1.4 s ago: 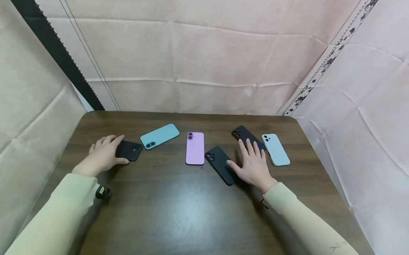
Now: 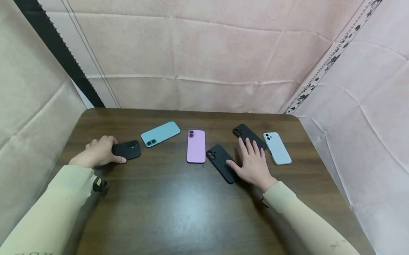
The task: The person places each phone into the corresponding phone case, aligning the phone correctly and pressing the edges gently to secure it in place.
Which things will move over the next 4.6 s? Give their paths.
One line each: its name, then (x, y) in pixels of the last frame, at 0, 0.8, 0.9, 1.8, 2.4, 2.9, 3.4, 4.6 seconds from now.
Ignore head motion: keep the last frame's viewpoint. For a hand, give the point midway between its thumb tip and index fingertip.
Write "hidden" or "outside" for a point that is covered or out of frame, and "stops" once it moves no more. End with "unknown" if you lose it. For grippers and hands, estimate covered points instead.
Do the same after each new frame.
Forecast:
black smartphone: (119, 152) (119, 153) (119, 155) (164, 161) (187, 165) stops
left hand: (120, 151) (121, 151) (121, 150) (161, 155) (179, 163) (181, 161) (184, 153) (185, 155)

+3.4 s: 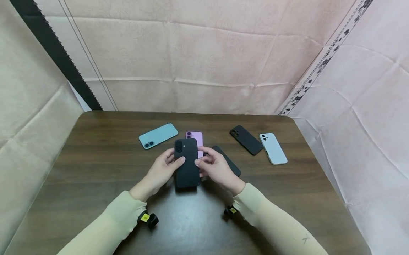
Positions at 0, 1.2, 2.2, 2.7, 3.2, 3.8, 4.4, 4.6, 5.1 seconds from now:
black smartphone: (187, 163) (185, 164) (181, 165) (179, 165) (178, 165) (178, 166) (179, 164) stops
left hand: (182, 154) (184, 156) (179, 156) (177, 157) (176, 156) (175, 157) (171, 151) stops
right hand: (195, 156) (194, 156) (213, 151) (218, 155) (217, 160) (218, 160) (219, 163) (220, 161) (219, 157)

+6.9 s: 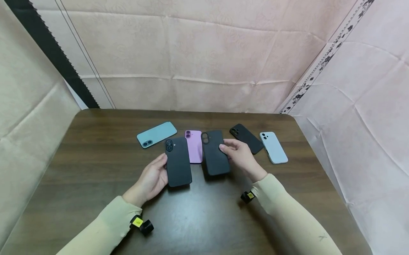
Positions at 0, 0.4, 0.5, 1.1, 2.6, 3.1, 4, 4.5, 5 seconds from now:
black phone case: (215, 153) (202, 156) (201, 155) (198, 159) (190, 164) (188, 165) stops
right hand: (219, 143) (207, 145) (206, 145) (202, 150) (197, 156) (196, 159) (196, 153) (197, 146) (197, 146)

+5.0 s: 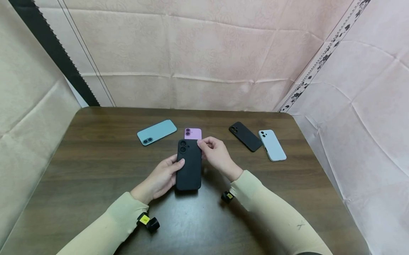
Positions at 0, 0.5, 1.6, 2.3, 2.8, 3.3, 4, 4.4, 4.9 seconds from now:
black phone case: (189, 164) (189, 165) (191, 161) (190, 157) (189, 157) (186, 152) (182, 148) (182, 147) (179, 150)
left hand: (185, 156) (185, 157) (187, 161) (185, 157) (184, 157) (181, 152) (176, 147) unknown
right hand: (197, 144) (197, 144) (199, 140) (196, 143) (197, 143) (193, 152) (192, 167) stops

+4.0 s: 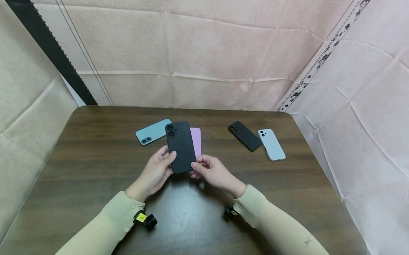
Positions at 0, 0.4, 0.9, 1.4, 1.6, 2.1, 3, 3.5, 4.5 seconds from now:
black phone case: (181, 147) (181, 147) (178, 150) (176, 155) stops
right hand: (191, 167) (191, 167) (191, 169) (187, 174) (187, 174) (186, 175) (186, 175) (186, 175) (187, 172)

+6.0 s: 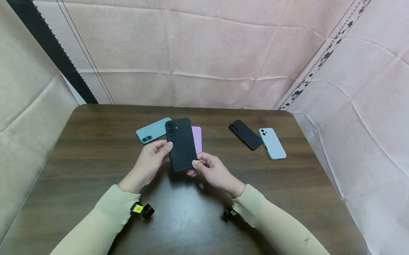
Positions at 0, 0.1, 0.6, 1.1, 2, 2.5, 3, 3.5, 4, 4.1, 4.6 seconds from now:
black phone case: (181, 145) (181, 146) (183, 148) (187, 145) (189, 141) (189, 142) (188, 142) (185, 145) (184, 145) (184, 145) (181, 153)
left hand: (172, 144) (172, 144) (174, 146) (179, 150) (184, 157) (184, 157) (182, 157) (179, 154) (178, 153) (178, 153) (176, 148)
right hand: (189, 164) (189, 165) (192, 158) (194, 156) (196, 152) (196, 152) (195, 155) (192, 157) (190, 160) (190, 161) (188, 167)

